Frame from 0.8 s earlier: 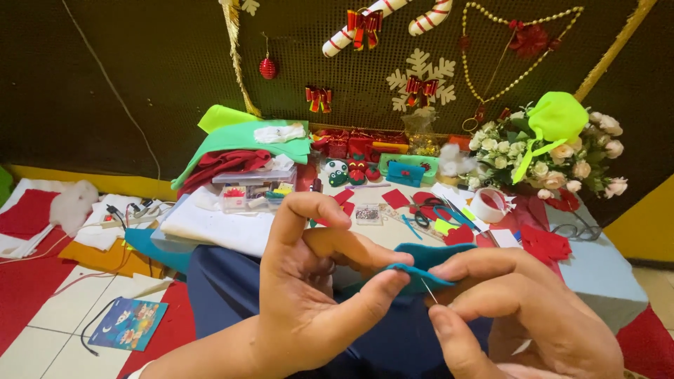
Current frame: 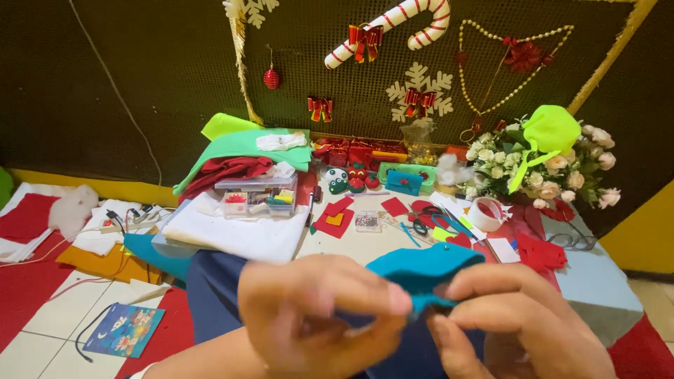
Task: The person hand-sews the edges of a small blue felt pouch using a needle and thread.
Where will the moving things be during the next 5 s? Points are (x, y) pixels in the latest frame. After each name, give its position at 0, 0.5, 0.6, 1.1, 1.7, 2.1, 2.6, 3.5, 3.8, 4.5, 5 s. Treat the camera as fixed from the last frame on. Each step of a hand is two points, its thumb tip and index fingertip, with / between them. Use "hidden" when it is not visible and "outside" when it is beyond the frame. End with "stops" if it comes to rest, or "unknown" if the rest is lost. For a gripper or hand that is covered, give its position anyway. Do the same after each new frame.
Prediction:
blue felt pouch: (423, 276) (432, 306) (432, 305) (435, 312) (424, 322) (431, 319) (422, 322) (428, 324) (428, 322) (405, 346) (402, 350)
left hand: (400, 315)/(325, 292) (378, 359)/(389, 370) (378, 363)/(389, 373) (380, 370)/(387, 374) (335, 367)/(368, 378) (363, 368)/(377, 374) (364, 368)/(379, 372) (358, 366)/(376, 369) (356, 374)/outside (396, 333)/(390, 266) (399, 324)/(384, 268)
right hand: (436, 333)/(455, 327) (498, 378)/(471, 335) (499, 378)/(468, 338) outside/(464, 365) (476, 378)/(462, 370) outside/(474, 352) (473, 378)/(456, 367) outside/(465, 364) outside/(464, 366) (441, 331)/(443, 326) (438, 319)/(445, 323)

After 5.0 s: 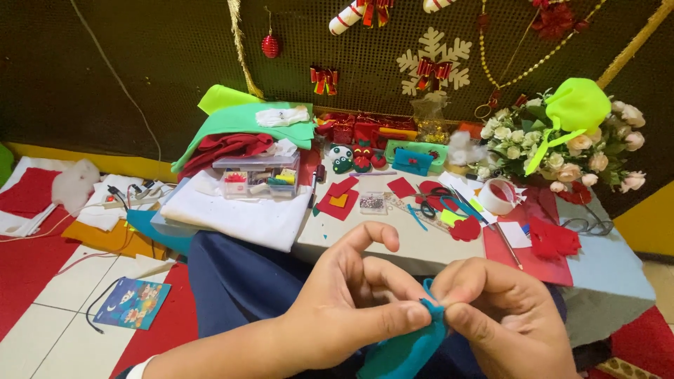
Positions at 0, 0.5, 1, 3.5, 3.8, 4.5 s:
blue felt pouch: (411, 342) (410, 338) (410, 338) (405, 341) (411, 314) (423, 300)
sewing needle with thread: (440, 306) (429, 305) (419, 303) hidden hidden (432, 310)
left hand: (409, 317)/(393, 252) (410, 322)/(378, 254) (408, 317)/(377, 254) (401, 309)/(385, 248) (400, 292)/(365, 233) (399, 313)/(347, 252)

